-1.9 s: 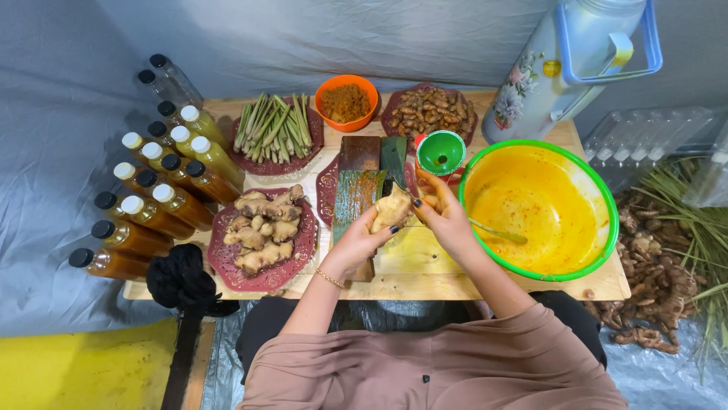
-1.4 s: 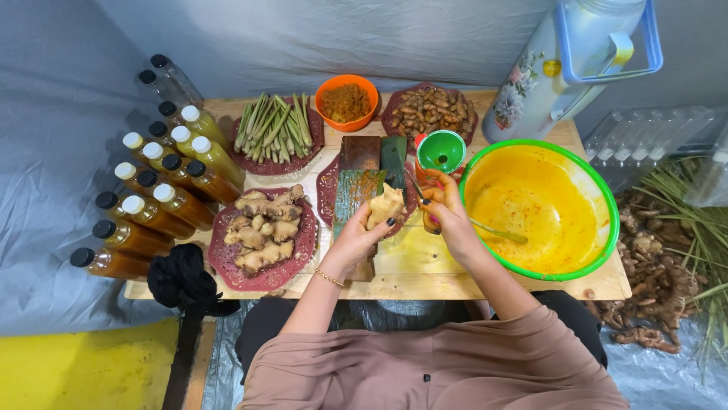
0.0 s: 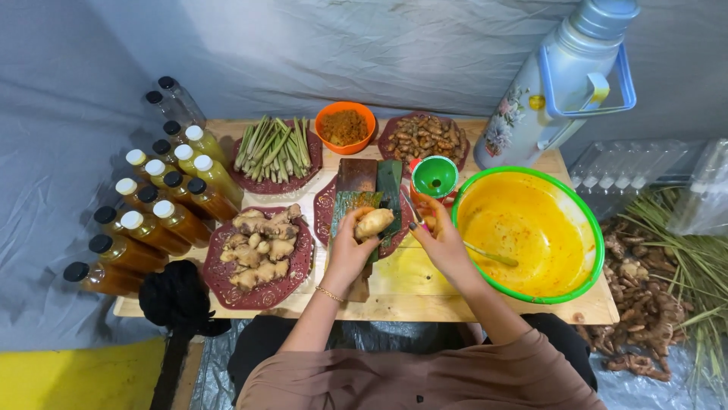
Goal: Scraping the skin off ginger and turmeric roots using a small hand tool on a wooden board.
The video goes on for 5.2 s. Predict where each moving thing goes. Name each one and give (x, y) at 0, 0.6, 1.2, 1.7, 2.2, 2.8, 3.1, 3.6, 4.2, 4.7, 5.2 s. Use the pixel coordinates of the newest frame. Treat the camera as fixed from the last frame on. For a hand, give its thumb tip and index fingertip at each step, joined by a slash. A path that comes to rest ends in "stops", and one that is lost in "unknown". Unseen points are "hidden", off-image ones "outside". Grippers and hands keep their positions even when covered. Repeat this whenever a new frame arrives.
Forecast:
peeled ginger piece: (373, 223) (381, 233) (352, 218) (338, 207) (319, 197) (312, 194) (306, 195) (306, 191) (312, 191) (311, 194) (334, 216)
small pink-handled knife: (414, 212) (428, 215) (411, 224) (395, 232) hidden hidden hidden (388, 218) stops
turmeric-stained banana leaf: (353, 208) (353, 208) (353, 208) (353, 208) (353, 208) (353, 208) (353, 208) (354, 222) (346, 223) (349, 215) (366, 205)
left hand: (379, 240)/(371, 208) (375, 249)/(378, 219) (357, 235)/(346, 207) (352, 221)/(333, 200) (336, 205)/(318, 198) (317, 196)/(315, 198) (308, 197)/(312, 199) (299, 193)/(307, 195) (304, 194)/(312, 196) (303, 195)/(312, 198) (338, 223)/(336, 218)
right hand: (411, 227)/(421, 192) (412, 222)/(423, 200) (403, 233)/(415, 238) (397, 239)/(399, 227) (413, 237)/(411, 205) (412, 227)/(405, 194) (413, 223)/(407, 193) (389, 260)/(381, 250) (361, 258)/(363, 254) (371, 239)/(371, 236) (386, 212)/(393, 213)

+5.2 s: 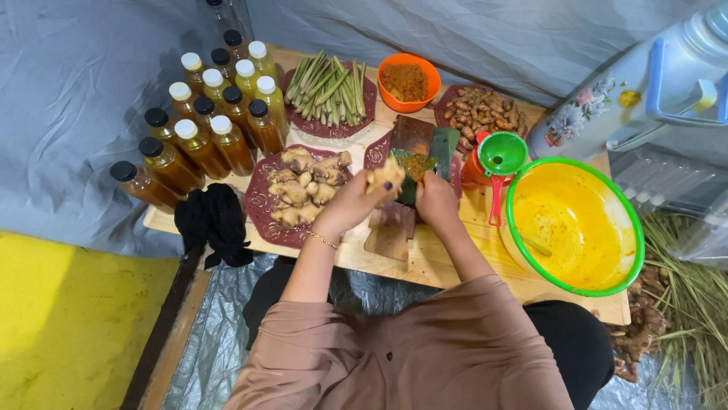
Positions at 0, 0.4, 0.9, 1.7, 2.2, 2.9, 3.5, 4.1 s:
peeled ginger piece: (387, 177) (407, 242) (406, 247) (410, 246) (409, 241) (368, 187) stops
turmeric-stained banana leaf: (411, 173) (404, 172) (414, 158) (433, 111) (439, 96) (426, 182) (411, 183) (413, 181)
wooden grater board: (400, 191) (401, 188) (400, 183) (403, 182) (405, 177) (399, 188) stops
left hand: (395, 185)/(384, 180) (401, 252)/(395, 236) (402, 255)/(397, 241) (405, 254)/(397, 243) (406, 252)/(394, 239) (371, 203)/(357, 193) (377, 199)/(360, 191) (375, 195)/(358, 192)
right hand: (419, 186)/(426, 188) (419, 176)/(420, 176) (433, 147)/(435, 147) (473, 84)/(471, 82) (482, 99)/(482, 96) (441, 212)/(467, 189) (426, 219)/(415, 206) (419, 217)/(418, 205)

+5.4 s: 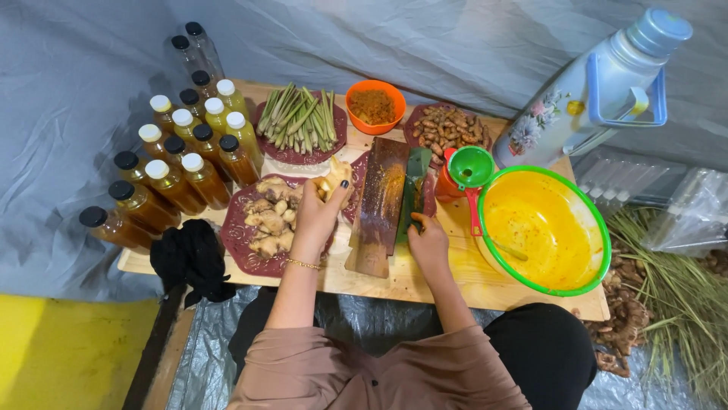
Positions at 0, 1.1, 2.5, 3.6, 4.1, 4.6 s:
peeled ginger piece: (333, 179) (337, 177) (341, 173) (403, 180) (401, 180) (393, 176)
turmeric-stained banana leaf: (411, 203) (407, 203) (414, 161) (415, 205) (416, 205) (416, 200)
left hand: (351, 185)/(331, 184) (352, 185)/(335, 182) (350, 184)/(337, 182) (410, 199)/(404, 183) (408, 196)/(405, 188) (398, 186)/(394, 188)
right hand: (411, 228)/(412, 215) (414, 189)/(414, 169) (439, 136)/(439, 137) (419, 182)/(418, 174) (414, 185)/(415, 178) (425, 175)/(425, 168)

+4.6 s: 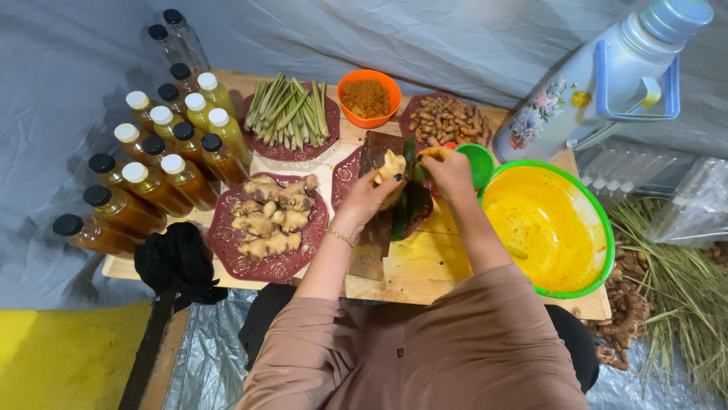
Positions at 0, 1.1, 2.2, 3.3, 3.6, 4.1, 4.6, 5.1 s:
peeled ginger piece: (390, 167) (352, 161) (384, 166) (333, 148) stops
turmeric-stained banana leaf: (414, 194) (402, 196) stops
narrow banana leaf strip: hidden (514, 225) hidden (414, 180) (381, 203) (372, 211) stops
left hand: (396, 177)/(391, 180) (361, 172)/(355, 168) (397, 184)/(385, 163) (346, 160)/(330, 148) (342, 160)/(328, 145) (342, 162)/(330, 150) (346, 160)/(331, 150) (346, 158)/(331, 147)
right hand: (423, 165)/(423, 157) (580, 230)/(583, 226) (415, 192)/(413, 184) (407, 156)/(403, 156) (399, 153)/(390, 136) (404, 152)/(399, 134) (401, 168)/(399, 158) (400, 168)/(401, 160)

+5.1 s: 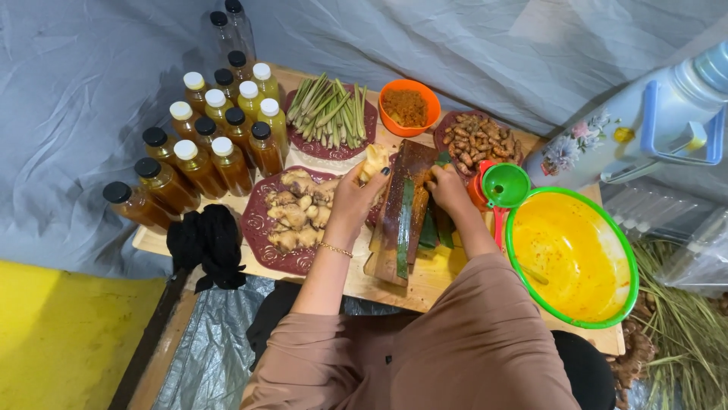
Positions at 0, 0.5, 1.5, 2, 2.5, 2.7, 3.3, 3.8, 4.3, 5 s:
peeled ginger piece: (374, 161) (375, 161) (374, 162) (375, 160) (374, 160) (375, 164) (374, 161) (378, 164) (404, 192) (469, 257)
turmeric-stained banana leaf: (438, 219) (439, 219) (443, 209) (444, 185) (451, 196) stops
narrow banana leaf strip: (405, 225) (405, 225) (405, 225) (405, 225) (410, 224) (408, 227) (421, 204) (420, 206) (426, 215) (426, 215)
left hand: (390, 170)/(373, 158) (391, 172)/(373, 159) (390, 170)/(369, 159) (387, 171)/(368, 159) (388, 171)/(369, 158) (387, 175)/(368, 160) (390, 173)/(370, 158) (397, 176)/(378, 162) (413, 197)/(391, 184) (394, 221)/(381, 206)
right hand: (427, 185)/(429, 177) (425, 182)/(428, 179) (446, 186)/(451, 182) (433, 201)/(439, 196) (403, 212)/(427, 218) (404, 215)/(422, 223) (426, 193)/(432, 198) (432, 193)/(438, 197) (442, 220)/(441, 196) (468, 267)/(476, 245)

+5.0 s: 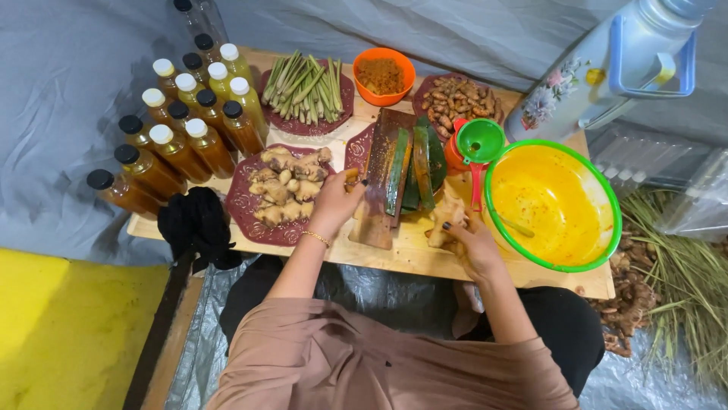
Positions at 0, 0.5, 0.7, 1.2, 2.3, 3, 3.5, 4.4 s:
peeled ginger piece: (447, 216) (448, 240) (444, 249) (424, 226) (423, 234) (429, 228) (428, 211) (403, 171)
wooden grater board: (383, 179) (383, 181) (382, 182) (380, 184) (380, 193) stops
left hand: (369, 187)/(357, 175) (361, 210)/(346, 201) (362, 209)/(339, 200) (355, 200)/(349, 194) (363, 227)/(352, 207) (371, 244)/(358, 234) (382, 247)/(370, 242) (390, 249)/(379, 244)
right hand: (445, 225)/(453, 205) (453, 230)/(450, 234) (448, 229)/(434, 230) (435, 210)/(422, 209) (431, 218)/(431, 222) (444, 215)/(438, 217) (432, 210)/(435, 205) (394, 179)/(410, 165)

